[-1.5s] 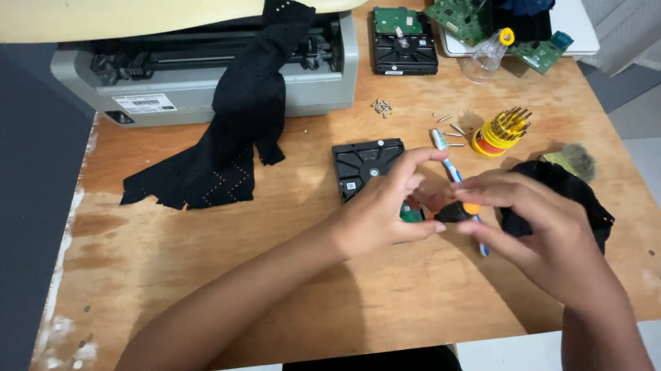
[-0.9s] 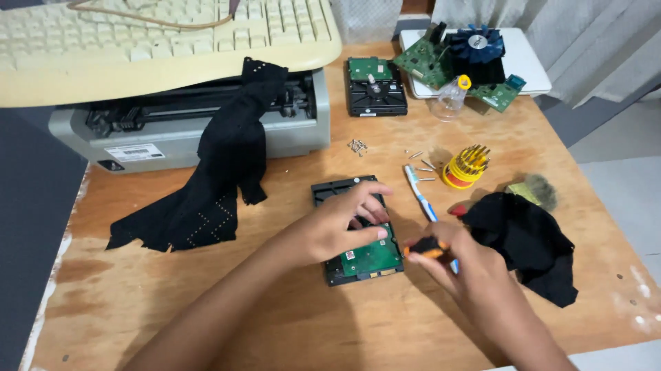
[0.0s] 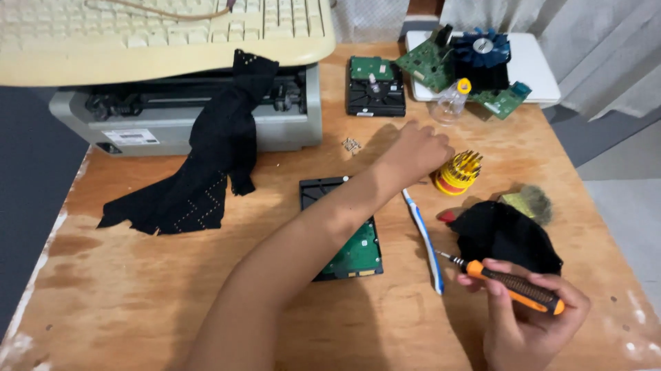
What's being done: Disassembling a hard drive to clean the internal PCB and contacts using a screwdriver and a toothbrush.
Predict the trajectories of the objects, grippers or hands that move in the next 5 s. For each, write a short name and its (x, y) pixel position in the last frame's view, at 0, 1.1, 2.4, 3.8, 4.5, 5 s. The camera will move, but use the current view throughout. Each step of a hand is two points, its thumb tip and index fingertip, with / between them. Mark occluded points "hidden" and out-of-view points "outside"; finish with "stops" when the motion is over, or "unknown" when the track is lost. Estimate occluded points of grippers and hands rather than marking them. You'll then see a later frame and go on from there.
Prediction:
orange and black screwdriver: (503, 282) (480, 277) (357, 251) (336, 245) stops
left hand: (432, 153)/(440, 159) (303, 252)/(290, 271) (305, 260)/(302, 268) (321, 262)/(325, 253) (322, 264)/(326, 255) (323, 269)/(321, 252)
right hand: (495, 279)/(541, 286) (481, 272)/(506, 269) (347, 260)/(365, 235) (341, 261)/(332, 207) (338, 262)/(333, 212) (335, 264)/(329, 205)

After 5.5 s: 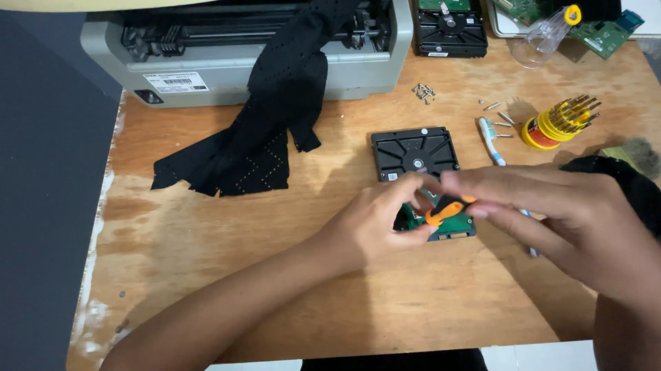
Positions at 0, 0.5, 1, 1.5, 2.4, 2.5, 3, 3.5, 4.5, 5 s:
hard drive with green circuit board and green-white label: (421, 182) (421, 182) (421, 182) (421, 182) (421, 182) (421, 182) (422, 186) (428, 192) (430, 194) (444, 186)
orange and black screwdriver: (446, 210) (455, 215) (459, 215) (455, 213) (445, 222) (445, 227) (456, 237) (470, 224) hidden hidden
left hand: (430, 233)/(438, 193) (441, 239)/(443, 185) (444, 243)/(447, 192) (442, 235)/(442, 175) (441, 239)/(434, 193) (440, 240)/(433, 194) (415, 263)/(432, 177) (421, 261)/(435, 183) (380, 234)/(367, 162) (439, 193)/(414, 149)
right hand: (474, 220)/(451, 184) (467, 227)/(465, 200) (459, 226)/(478, 205) (466, 240)/(465, 193) (473, 235)/(439, 212) (474, 235)/(441, 215) (469, 248)/(472, 240) (455, 243)/(464, 210) (450, 230)/(464, 175) (437, 247)/(457, 173)

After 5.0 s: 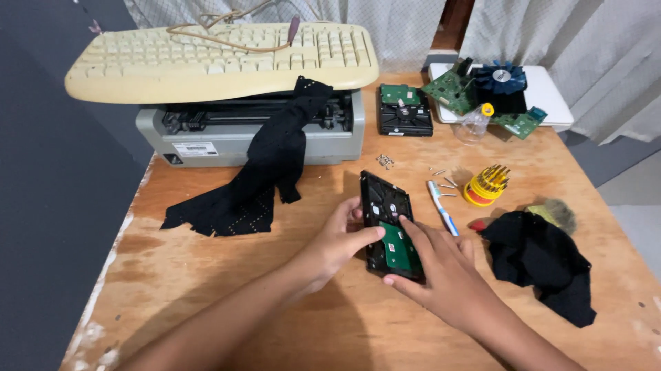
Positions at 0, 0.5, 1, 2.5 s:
hard drive with green circuit board and green-white label: (390, 227) (423, 131) (410, 164) (439, 155)
left hand: (381, 229)/(369, 199) (399, 163)/(387, 109) (409, 181)/(391, 146) (405, 172)/(369, 114)
right hand: (387, 278)/(401, 217) (452, 154)/(487, 87) (416, 177)/(440, 135) (462, 165)/(453, 147)

